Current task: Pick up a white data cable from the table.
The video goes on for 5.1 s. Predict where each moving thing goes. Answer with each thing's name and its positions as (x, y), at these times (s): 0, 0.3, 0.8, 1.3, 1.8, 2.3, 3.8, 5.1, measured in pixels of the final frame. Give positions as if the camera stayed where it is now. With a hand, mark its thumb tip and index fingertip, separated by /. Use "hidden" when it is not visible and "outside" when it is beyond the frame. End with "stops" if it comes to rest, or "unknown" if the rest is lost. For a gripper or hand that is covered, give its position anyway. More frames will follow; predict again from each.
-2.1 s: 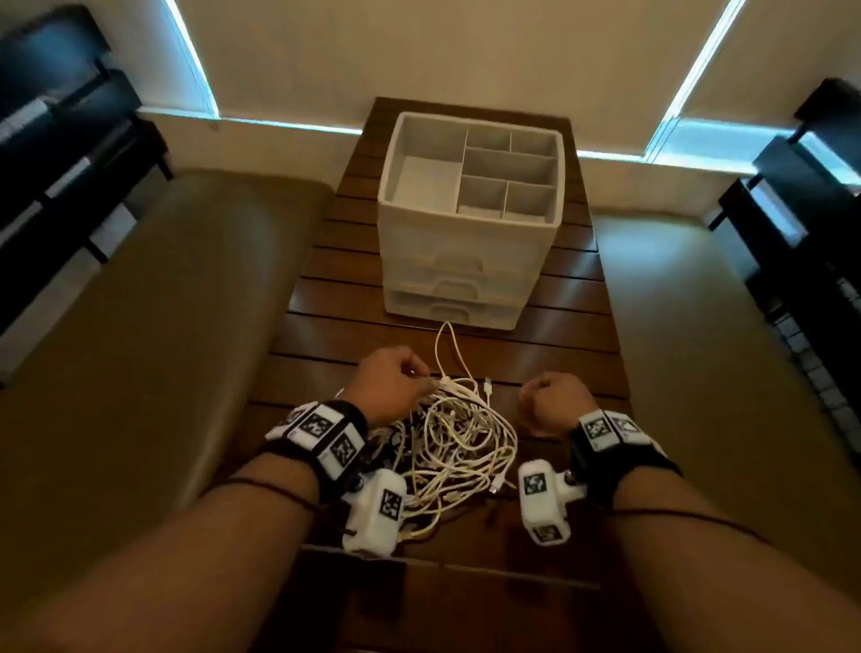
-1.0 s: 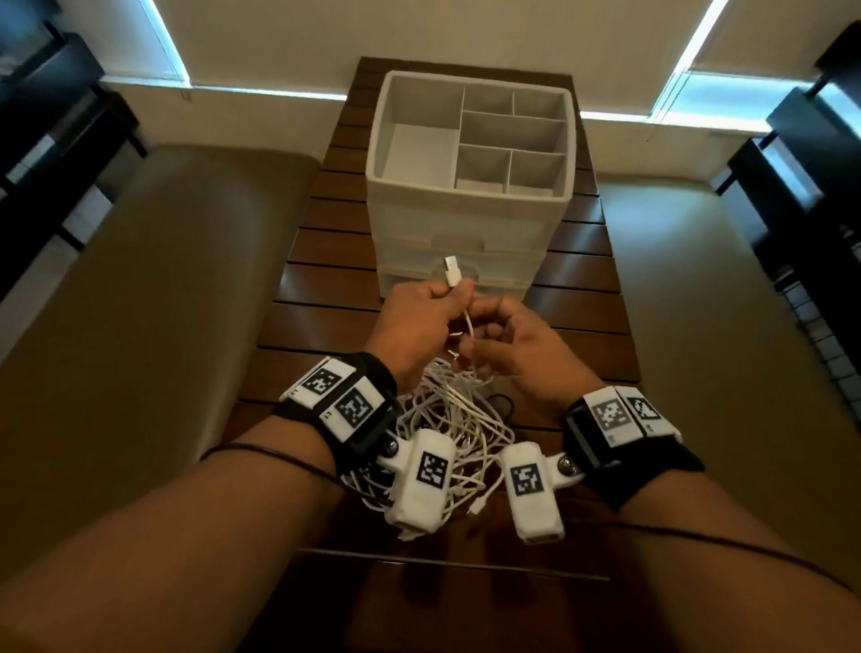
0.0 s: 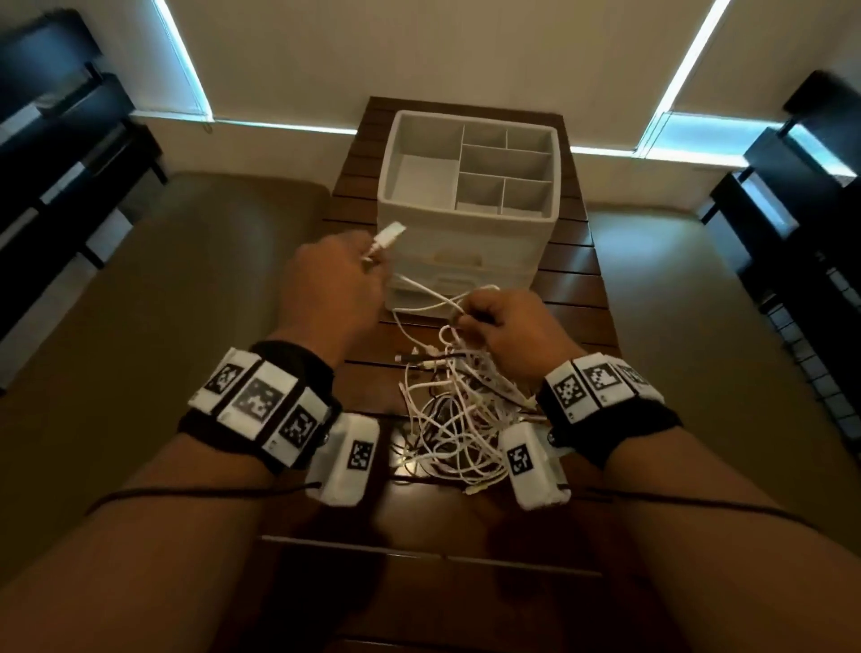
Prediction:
white USB data cables: (410, 283) (461, 274) (435, 271) (406, 269) (449, 264) (448, 285) (460, 331) (372, 186)
tangle of white and black cables: (457, 411) (453, 399) (455, 414) (453, 409) (462, 406) (458, 388) (482, 393) (461, 388)
left hand: (397, 251)/(390, 264) (471, 272)/(441, 298) (428, 249)/(428, 254) (391, 232)/(371, 248) (454, 233)/(433, 261) (459, 269)/(427, 292) (468, 330)/(476, 356) (389, 182)/(398, 222)
right hand: (458, 320)/(451, 326) (453, 329)/(452, 320) (467, 313)/(453, 312) (487, 320)/(481, 327) (471, 357)/(467, 355) (453, 333)/(450, 327) (520, 405)/(524, 405) (494, 366)/(500, 373)

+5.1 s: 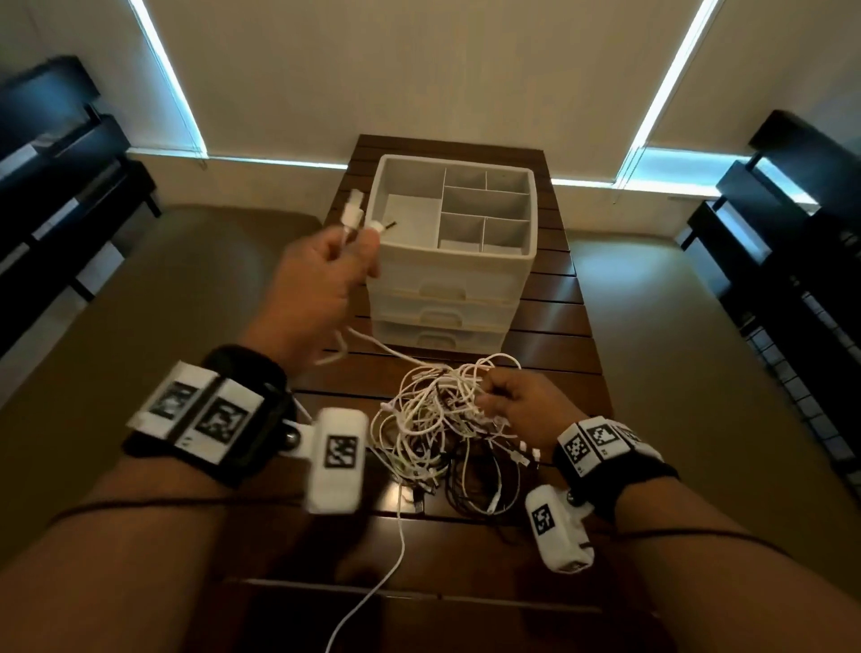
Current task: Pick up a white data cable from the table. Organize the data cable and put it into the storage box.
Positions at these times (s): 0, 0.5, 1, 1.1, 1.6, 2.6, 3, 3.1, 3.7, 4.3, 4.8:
white USB data cables: (352, 236) (401, 270) (426, 297) (408, 273) (406, 260) (379, 261) (295, 230) (261, 213) (404, 342) (434, 309) (441, 290)
tangle of white and black cables: (444, 424) (436, 419) (438, 416) (442, 423) (443, 402) (442, 427) (438, 427) (430, 424) (433, 421) (446, 422) (437, 432)
left hand: (369, 231)/(377, 268) (412, 263)/(404, 294) (451, 306)/(437, 324) (429, 271)/(422, 285) (427, 258)/(416, 275) (394, 259)/(391, 276) (308, 233)/(312, 262) (272, 230)/(257, 255) (412, 348)/(417, 372) (459, 338)/(457, 334) (445, 299)/(453, 333)
right hand: (477, 399)/(483, 408) (444, 350)/(444, 349) (437, 323)/(429, 322) (448, 349)/(446, 350) (437, 314)/(437, 314) (462, 363)/(462, 349) (469, 351)/(456, 340) (459, 437)/(446, 434) (468, 412)/(471, 415) (473, 323)/(464, 318) (443, 376)/(436, 356)

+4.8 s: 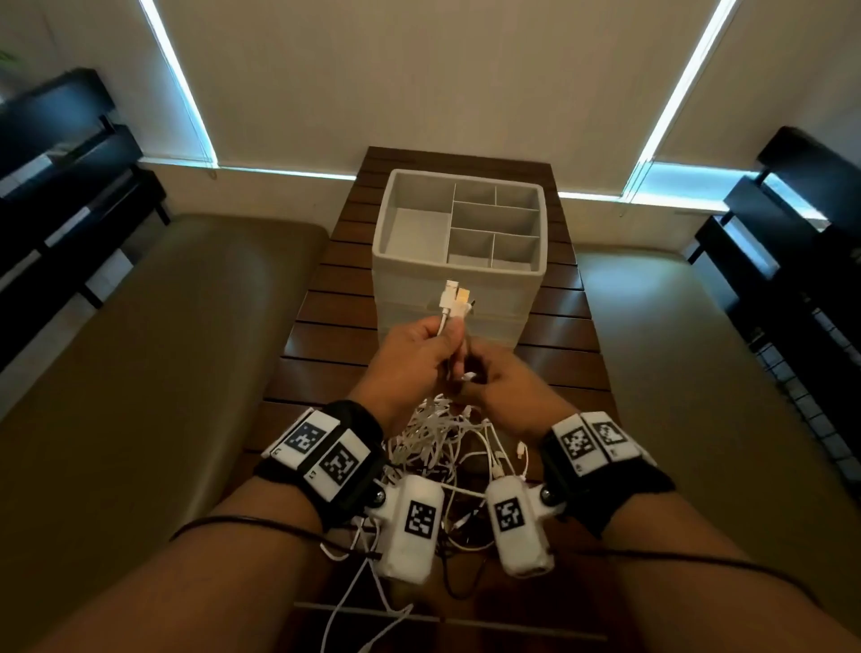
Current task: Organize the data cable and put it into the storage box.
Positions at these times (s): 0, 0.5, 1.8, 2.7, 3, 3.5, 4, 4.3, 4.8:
white USB data cables: (452, 307) (434, 301) (413, 307) (424, 309) (395, 242) (425, 294) (400, 229) (316, 262) (336, 279)
tangle of white and black cables: (447, 451) (433, 442) (434, 441) (432, 432) (448, 444) (437, 433) (442, 448) (443, 446) (444, 425)
left hand: (457, 317)/(464, 352) (438, 309)/(442, 346) (438, 337)/(425, 335) (434, 321)/(413, 342) (412, 254)/(407, 280) (437, 298)/(434, 311) (412, 237)/(393, 262) (332, 273)/(309, 291) (357, 282)/(341, 319)
right hand: (453, 394)/(446, 373) (439, 371)/(444, 365) (436, 356)/(431, 363) (434, 343)/(427, 325) (443, 361)/(441, 368) (436, 325)/(421, 334) (455, 364)/(460, 377) (469, 322)/(476, 330) (432, 540)/(430, 536)

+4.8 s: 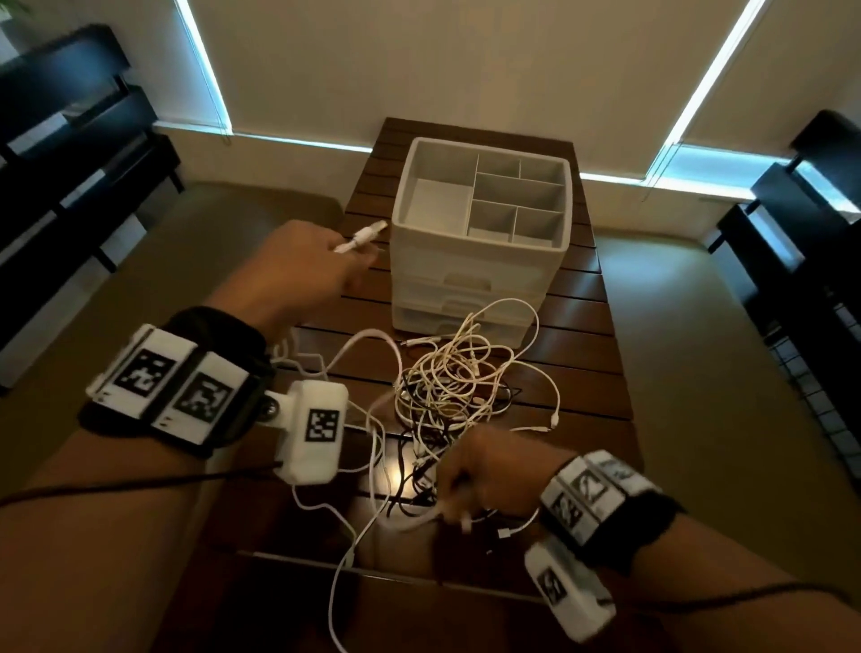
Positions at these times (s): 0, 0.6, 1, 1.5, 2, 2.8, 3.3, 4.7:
white USB data cables: (358, 241) (377, 331) (366, 330) (351, 335) (379, 282) (414, 281) (347, 224) (407, 236)
tangle of white and black cables: (455, 397) (455, 397) (455, 397) (447, 428) (433, 390) (438, 432) (465, 436) (468, 420)
left hand: (379, 246)/(361, 283) (386, 344)/(363, 358) (374, 341)/(355, 356) (355, 339)/(354, 365) (391, 290)/(383, 311) (422, 278)/(437, 321) (378, 237)/(355, 267) (419, 243)/(395, 269)
right hand: (442, 506)/(441, 503) (570, 411)/(550, 403) (522, 366)/(527, 372) (417, 344)/(422, 347) (405, 319)/(430, 327) (421, 352)/(434, 355) (485, 345)/(489, 354) (425, 252)/(415, 252)

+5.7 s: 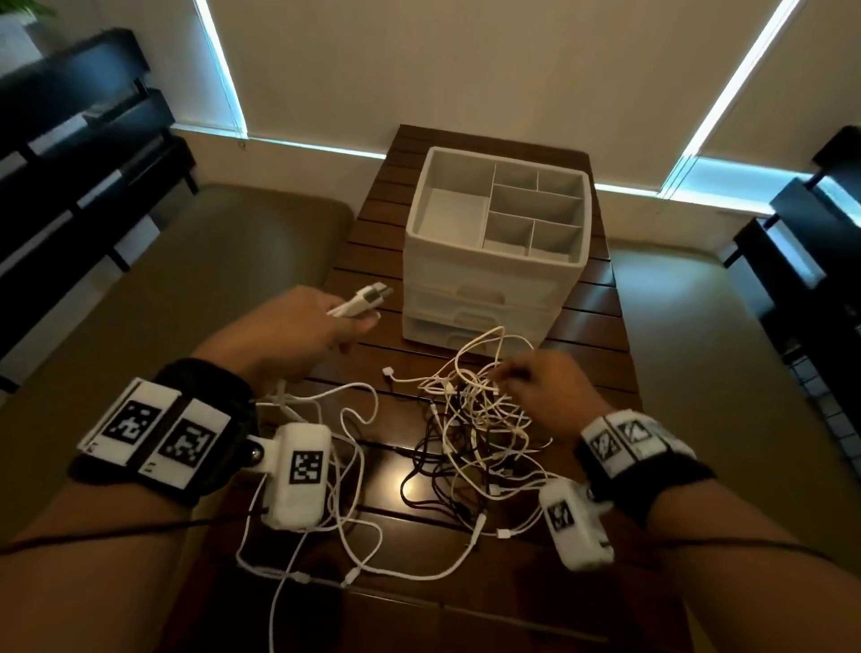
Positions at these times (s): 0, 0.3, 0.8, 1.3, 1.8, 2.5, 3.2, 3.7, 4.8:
white USB data cables: (357, 304) (365, 317) (376, 321) (400, 288) (428, 289) (450, 255) (363, 172) (389, 196) (448, 241)
tangle of white and black cables: (474, 431) (465, 433) (450, 431) (470, 436) (503, 419) (474, 431) (474, 431) (469, 433) (484, 396)
left hand: (380, 312)/(350, 347) (382, 324)/(362, 356) (391, 327)/(373, 356) (431, 299)/(424, 318) (469, 315)/(463, 319) (468, 257)/(471, 299) (391, 162)/(379, 225) (418, 235)/(417, 238) (457, 254)/(446, 276)
right hand: (503, 378)/(484, 375) (465, 357)/(462, 366) (436, 368)/(452, 376) (469, 348)/(474, 353) (506, 300)/(498, 298) (460, 362)/(456, 363) (478, 323)/(476, 336) (480, 360)/(480, 367) (494, 288)/(499, 295)

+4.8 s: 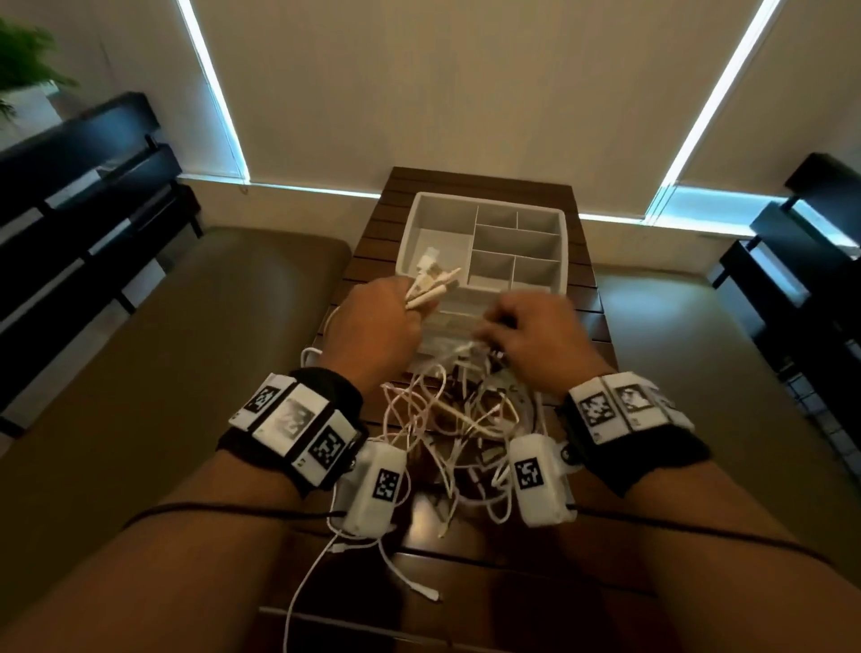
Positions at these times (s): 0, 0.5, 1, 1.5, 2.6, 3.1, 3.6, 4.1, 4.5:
white USB data cables: (428, 283) (448, 305) (463, 323) (455, 283) (466, 281) (454, 326) (460, 331) (475, 344) (467, 330)
tangle of white and black cables: (468, 424) (462, 447) (463, 439) (474, 396) (470, 421) (465, 425) (470, 428) (487, 433) (489, 425)
left hand: (437, 294)/(428, 315) (452, 313)/(437, 337) (459, 341)/(454, 351) (462, 293)/(451, 313) (469, 302)/(473, 310) (500, 380)/(463, 351) (467, 359)/(461, 372) (513, 380)/(474, 381) (489, 366)/(470, 363)
right hand: (473, 323)/(477, 330) (461, 387)/(472, 385) (470, 355)/(464, 344) (473, 440)/(473, 424) (493, 371)/(486, 394) (488, 335)/(490, 354) (494, 352)/(505, 372) (517, 339)/(514, 361) (519, 382)/(526, 398)

